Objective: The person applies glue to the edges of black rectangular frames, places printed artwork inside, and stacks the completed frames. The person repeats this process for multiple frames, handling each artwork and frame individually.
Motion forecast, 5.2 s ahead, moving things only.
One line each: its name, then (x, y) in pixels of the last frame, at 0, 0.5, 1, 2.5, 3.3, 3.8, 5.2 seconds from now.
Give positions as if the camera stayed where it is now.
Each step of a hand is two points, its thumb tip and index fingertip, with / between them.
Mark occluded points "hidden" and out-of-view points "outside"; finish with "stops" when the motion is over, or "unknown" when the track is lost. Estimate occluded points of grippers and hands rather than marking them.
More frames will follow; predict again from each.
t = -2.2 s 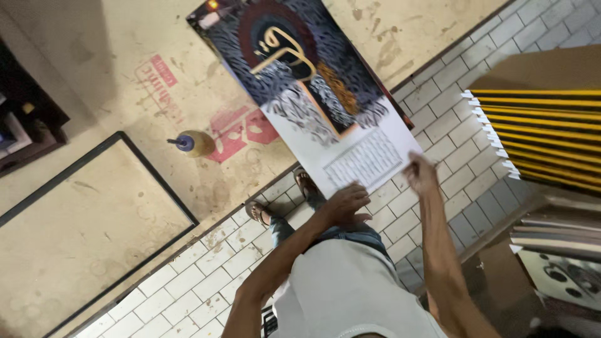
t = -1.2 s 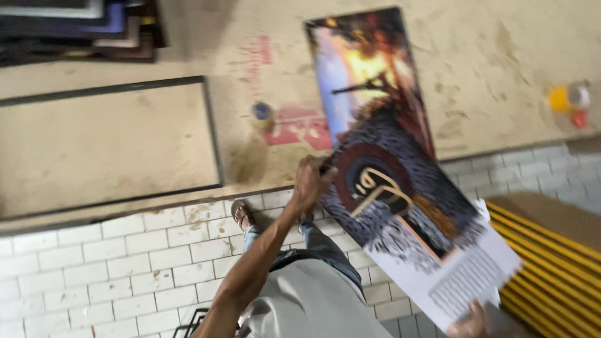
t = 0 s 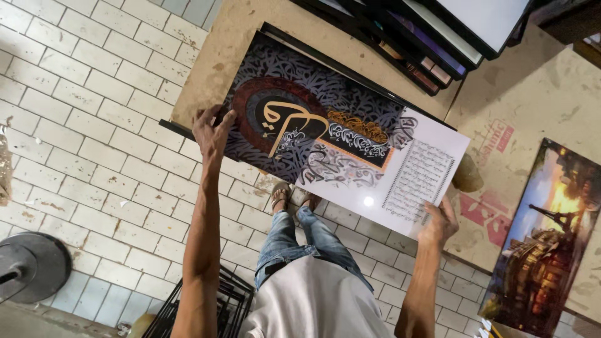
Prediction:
Arabic calligraphy print: (336, 136) (334, 130) (337, 130) (312, 135) (322, 136) (321, 139) (331, 136)
black rectangular frame: (333, 127) (333, 127) (333, 127) (326, 134) (323, 136) (321, 139) (330, 139)
glue bottle with blue nozzle: (467, 174) (467, 174) (467, 174) (490, 206) (487, 195) stops
left hand: (235, 111)/(220, 104) (248, 101)/(227, 90) (253, 119)/(237, 100) (238, 117)/(207, 96) (201, 124)/(194, 111) (196, 141)/(188, 131) (265, 64)/(280, 21)
right hand: (428, 205)/(440, 190) (419, 197)/(432, 184) (415, 194)/(431, 179) (471, 210)/(501, 213) (409, 229)/(415, 217) (408, 228)/(415, 220) (403, 145)/(421, 120)

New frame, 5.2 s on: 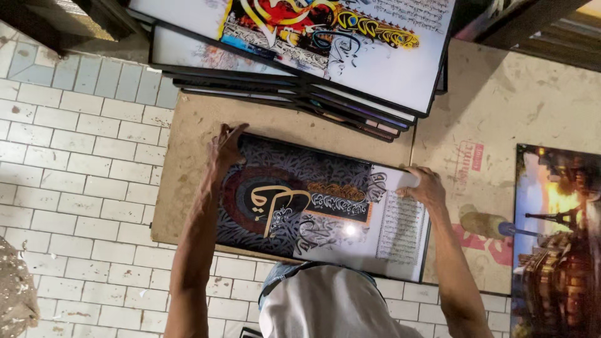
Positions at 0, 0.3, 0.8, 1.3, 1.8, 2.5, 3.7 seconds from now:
Arabic calligraphy print: (324, 207) (322, 206) (321, 204) (321, 203) (320, 207) (324, 203) (309, 8)
black rectangular frame: (324, 207) (322, 206) (321, 204) (322, 205) (321, 209) (325, 205) (310, 8)
left hand: (247, 162)/(250, 123) (248, 158)/(242, 127) (225, 233)/(212, 219) (313, 264)/(320, 229) (306, 260)/(309, 238) (232, 209)/(211, 202) (145, 37)/(150, 56)
right hand: (393, 194)/(403, 165) (396, 196)/(415, 167) (405, 263)/(426, 238) (339, 184)/(347, 147) (338, 186)/(347, 150) (401, 246)/(418, 242) (457, 32)/(462, 34)

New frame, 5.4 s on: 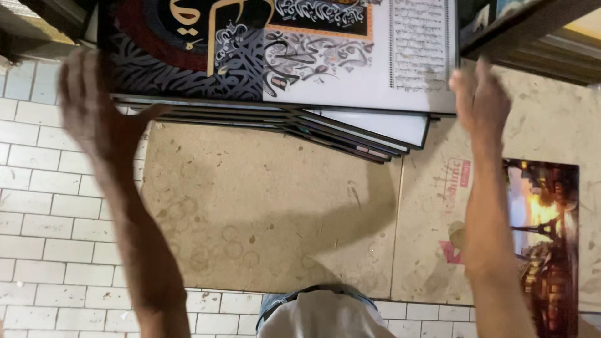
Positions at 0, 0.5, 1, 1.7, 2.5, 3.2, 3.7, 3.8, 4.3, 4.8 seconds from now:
Arabic calligraphy print: (280, 33) (262, 17) (266, 28) (250, 161) stops
black rectangular frame: hidden hidden hidden (156, 284) (150, 330) (302, 255) (322, 227) (323, 228) (319, 228) (312, 223)
glue bottle with blue nozzle: (457, 235) (457, 235) (457, 235) (457, 235) (457, 235) (457, 235) (457, 235) (474, 234) (429, 252) (263, 233)
left hand: (164, 93)/(121, 64) (302, 106)/(301, 90) (303, 126)/(297, 102) (204, 301)/(200, 297) outside/(184, 325) (280, 317)/(284, 307) (291, 278)/(293, 272) (289, 280)/(291, 274) (220, 264)/(189, 258) (230, 262)/(197, 256)

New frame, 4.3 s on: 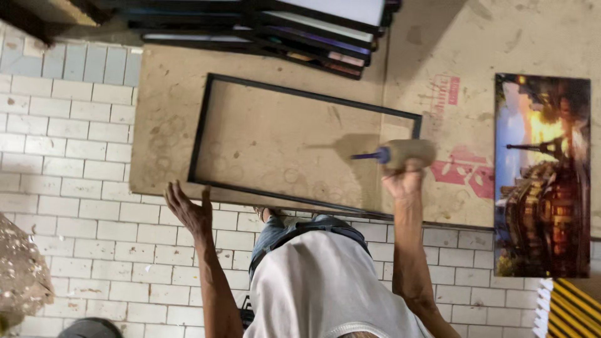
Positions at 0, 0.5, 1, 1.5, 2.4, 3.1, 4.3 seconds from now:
black rectangular frame: (302, 146) (296, 140) (290, 141) (296, 142) (301, 144) (300, 153) (286, 160)
glue bottle with blue nozzle: (407, 153) (243, 140) (226, 151) (226, 138) (247, 95) (420, 127) (392, 240)
left hand: (213, 184)/(183, 176) (219, 178)/(190, 174) (224, 185)/(198, 178) (227, 190)/(201, 184) (226, 191)/(202, 186) (213, 192)/(180, 180) (209, 199)/(175, 186)
right hand: (409, 161)/(397, 140) (254, 150)/(254, 139) (235, 159)/(235, 143) (233, 151)/(236, 126) (246, 111)/(253, 79) (404, 132)/(426, 115) (386, 247)/(392, 228)

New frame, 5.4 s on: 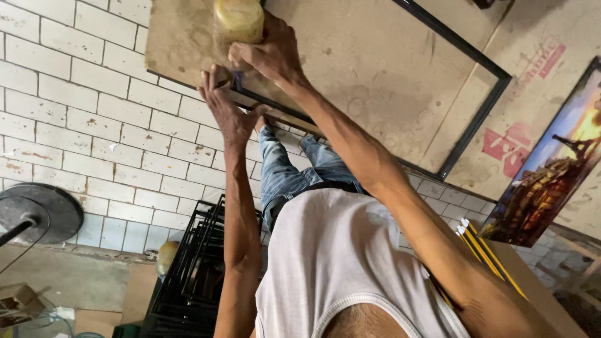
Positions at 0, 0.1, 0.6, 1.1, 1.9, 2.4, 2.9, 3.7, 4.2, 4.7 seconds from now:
black rectangular frame: (371, 66) (370, 62) (350, 66) (378, 74) stops
glue bottle with blue nozzle: (238, 26) (239, 23) (423, 142) (509, 172) (514, 168) stops
Eiffel Tower sunset print: (554, 160) (554, 160) (554, 160) (554, 160) (531, 168) (541, 175) (536, 161) (512, 192) (467, 245) (571, 255)
left hand: (278, 102)/(227, 77) (277, 101)/(228, 78) (249, 105)/(191, 65) (416, 160)/(420, 152) (458, 228)/(465, 229) (493, 242)/(503, 243) (458, 238)/(461, 236) (444, 274)/(451, 272) (489, 193)/(503, 173) (580, 235)/outside
right hand: (237, 48)/(242, 16) (241, 49)/(246, 23) (396, 146)/(399, 136) (489, 164)/(475, 146) (523, 253)/(529, 247) (532, 254)/(535, 254) (529, 249)/(529, 244) (484, 268)/(482, 265) (428, 299)/(424, 293) (501, 306)/(503, 292)

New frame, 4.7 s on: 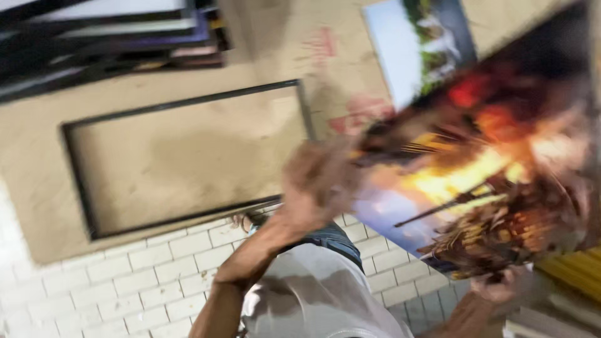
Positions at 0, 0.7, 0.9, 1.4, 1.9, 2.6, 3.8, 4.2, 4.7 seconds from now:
black rectangular frame: (188, 158) (188, 158) (188, 158) (197, 148) (202, 159) (207, 154) (202, 157) (210, 154) (209, 153)
Eiffel Tower sunset print: (479, 169) (215, 148) (215, 146) (208, 144) (204, 159) (210, 154) (214, 155) (224, 154) (217, 152)
left hand: (356, 177)/(345, 141) (107, 200)/(96, 195) (109, 193)/(93, 189) (121, 199)/(91, 186) (117, 225)/(105, 222) (109, 229)/(104, 224) (131, 186)/(85, 164) (120, 134)/(96, 97) (120, 169)/(85, 163)
right hand: (513, 261)/(508, 242) (329, 141)/(332, 120) (320, 134)/(324, 116) (315, 139)/(319, 116) (329, 182)/(334, 163) (340, 170)/(345, 159) (197, 142)/(190, 89) (296, 118)/(299, 77) (310, 152)/(329, 133)

